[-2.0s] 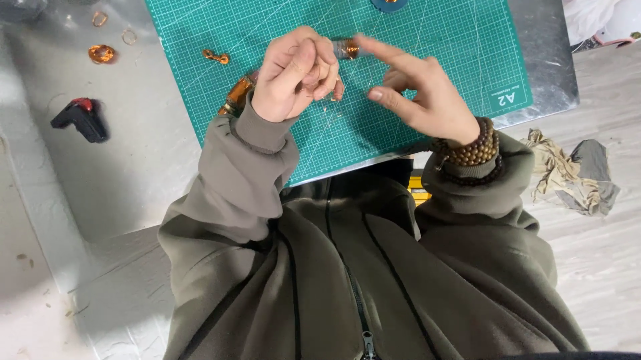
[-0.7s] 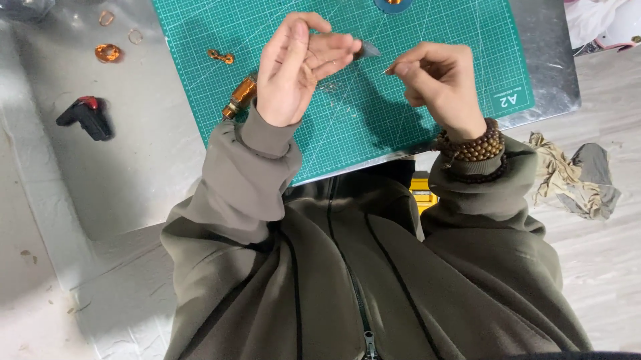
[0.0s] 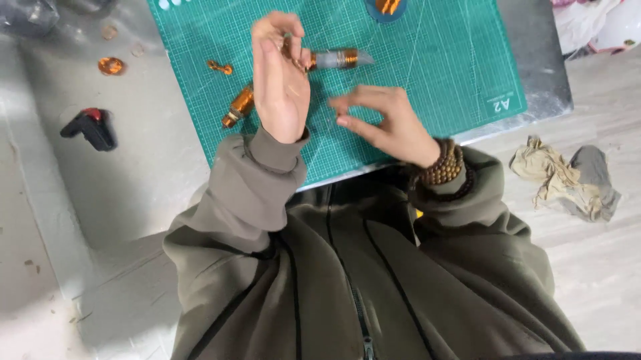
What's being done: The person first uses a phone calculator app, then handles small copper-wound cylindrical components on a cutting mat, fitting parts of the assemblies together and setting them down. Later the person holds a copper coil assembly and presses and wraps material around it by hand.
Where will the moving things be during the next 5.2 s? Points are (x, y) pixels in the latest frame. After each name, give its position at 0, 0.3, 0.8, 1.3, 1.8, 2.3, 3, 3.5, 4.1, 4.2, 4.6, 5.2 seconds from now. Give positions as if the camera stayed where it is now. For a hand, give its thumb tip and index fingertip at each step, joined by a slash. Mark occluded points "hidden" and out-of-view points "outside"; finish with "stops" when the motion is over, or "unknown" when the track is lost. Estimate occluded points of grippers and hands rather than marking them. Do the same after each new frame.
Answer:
thin copper wire strand: (322, 92) (317, 93) (289, 91) (297, 96) (311, 97) (304, 94) (304, 89) (317, 81) (332, 74) (335, 74) (348, 61) (353, 81)
left hand: (266, 54)/(295, 32) (269, 67)/(302, 27) (225, 57)/(264, 44) (219, 58)/(262, 44) (254, 67)/(299, 39) (252, 73)/(292, 37) (268, 69)/(308, 49) (288, 78)/(274, 41) (292, 79)/(300, 67) (288, 74)/(295, 64) (268, 70)/(282, 68) (293, 81)/(308, 74)
right hand: (338, 126)/(330, 112) (385, 92)/(373, 99) (447, 87)/(457, 95) (426, 130)/(425, 122) (324, 120)/(316, 67) (341, 95)/(331, 73) (318, 109)/(316, 74) (353, 69)/(347, 73) (375, 63)/(372, 68) (384, 61)/(379, 63) (425, 46)/(416, 46) (434, 52)/(427, 46)

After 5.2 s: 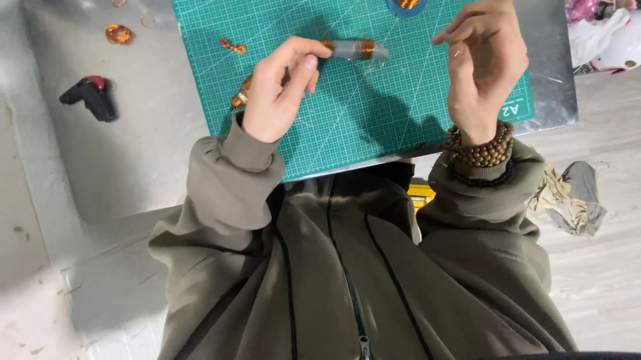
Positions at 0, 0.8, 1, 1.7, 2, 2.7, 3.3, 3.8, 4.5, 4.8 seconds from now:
thin copper wire strand: (376, 62) (360, 62) (365, 85) (383, 66) (387, 64) (382, 83) (405, 50) (432, 130) hidden hidden
left hand: (313, 57)/(328, 51) (291, 38)/(310, 28) (284, 27)/(303, 20) (331, 64)/(344, 68) (339, 85)/(351, 90) (311, 63)/(325, 68) (279, 46)/(294, 48) (387, 148)/(390, 143) (281, 80)/(255, 47) (266, 72)/(252, 58)
right hand: (464, 37)/(456, 32) (445, 45)/(427, 65) (441, 49)/(428, 80) (447, 31)/(455, 52) (463, 20)/(459, 29) (454, 48)/(463, 54) (511, 66)/(517, 64) (492, 105)/(496, 68) (430, 148)/(429, 132) (472, 118)/(485, 97)

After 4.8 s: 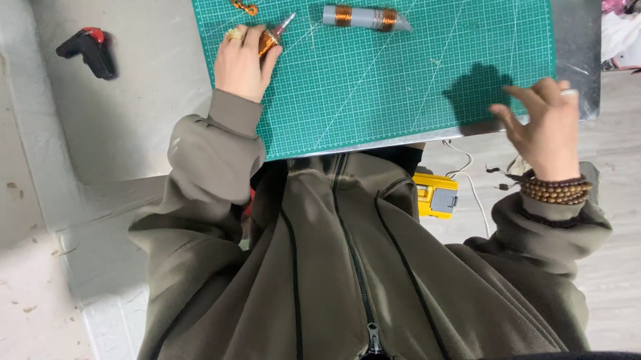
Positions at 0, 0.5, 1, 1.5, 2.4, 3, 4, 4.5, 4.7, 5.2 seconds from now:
thin copper wire strand: hidden hidden hidden hidden (383, 170) (381, 139) (389, 126) (368, 125) (371, 117) (365, 118)
copper-wound motor armature with metal shaft: (264, 43) (248, 57) (238, 63) (239, 64) (224, 66) stops
left hand: (279, 46)/(265, 28) (260, 57)/(243, 44) (253, 65)/(238, 54) (262, 65)/(252, 37) (378, 173)/(379, 155) (335, 139)/(344, 139) (347, 129)/(350, 122) (352, 129)/(344, 143) (358, 124)/(367, 124) (357, 112)/(352, 112)
right hand: (489, 110)/(505, 90) (499, 118)/(506, 98) (472, 143)/(484, 93) (356, 121)/(359, 85) (391, 167)/(393, 186) (418, 140)/(420, 141) (448, 97)/(457, 64) (380, 115)/(383, 116) (368, 116)/(373, 120) (386, 102)/(385, 105)

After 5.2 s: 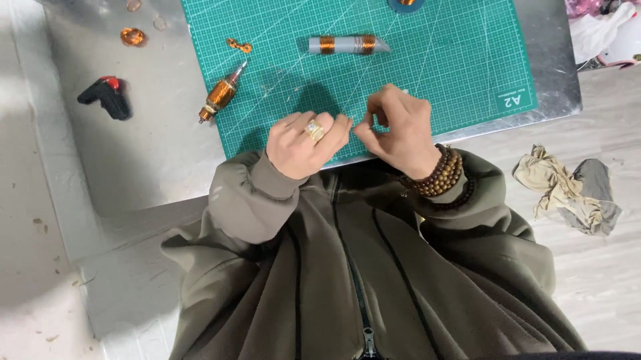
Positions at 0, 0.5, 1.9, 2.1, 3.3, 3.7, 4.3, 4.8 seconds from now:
thin copper wire strand: (353, 126) (379, 110) (422, 91) (425, 98) (408, 121) (406, 124) (406, 104) (406, 77)
left hand: (343, 121)/(339, 122) (319, 130)/(312, 132) (224, 136)/(226, 136) (212, 148)/(218, 146) (399, 122)/(410, 122) (382, 125)/(386, 131) (382, 114)/(392, 105) (400, 110)/(409, 104)
right hand: (371, 111)/(370, 113) (458, 82)/(455, 82) (618, 50)/(612, 59) (622, 52)/(621, 62) (412, 118)/(413, 120) (430, 119)/(431, 118) (421, 116)/(415, 114) (430, 117)/(419, 115)

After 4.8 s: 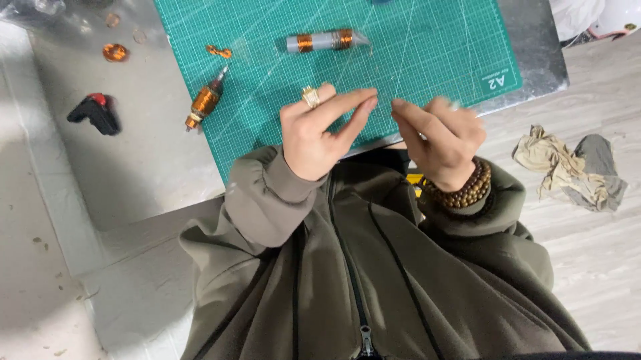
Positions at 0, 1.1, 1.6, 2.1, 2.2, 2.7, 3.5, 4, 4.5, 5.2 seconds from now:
thin copper wire strand: (376, 70) (355, 106) (356, 95) (366, 92) (368, 90) (383, 103) (352, 90) (365, 97) (392, 64) (362, 109)
left hand: (372, 103)/(380, 96) (335, 100)/(343, 95) (316, 96)/(322, 92) (343, 105)/(350, 106) (343, 105)/(350, 107) (339, 97)/(343, 102) (323, 89)/(331, 88) (325, 92)/(334, 92) (334, 97)/(339, 93) (351, 109)/(361, 109)
right hand: (406, 108)/(394, 106) (372, 130)/(367, 127) (423, 119)/(418, 121) (428, 92)/(416, 92) (426, 91)/(412, 93) (430, 73)/(419, 79) (409, 96)/(430, 78) (386, 109)/(385, 118) (477, 60)/(469, 67) (366, 106)/(366, 106)

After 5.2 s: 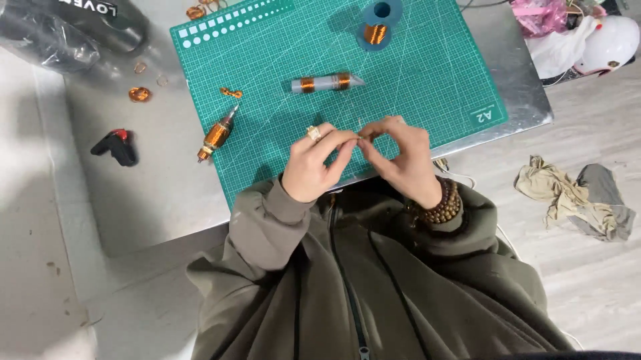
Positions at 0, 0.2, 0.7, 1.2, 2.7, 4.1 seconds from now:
thin copper wire strand: (359, 137) (358, 137) (372, 142) (376, 122) (344, 163) (387, 136)
left hand: (349, 137)/(358, 137) (347, 140)/(354, 142) (350, 150)/(356, 151) (346, 146)/(349, 145) (332, 153)/(334, 156) (314, 163)/(306, 169)
right hand: (362, 135)/(362, 134) (361, 138)/(364, 142) (393, 134)/(388, 140) (412, 123)/(411, 125) (355, 143)/(354, 147) (466, 116)/(463, 115)

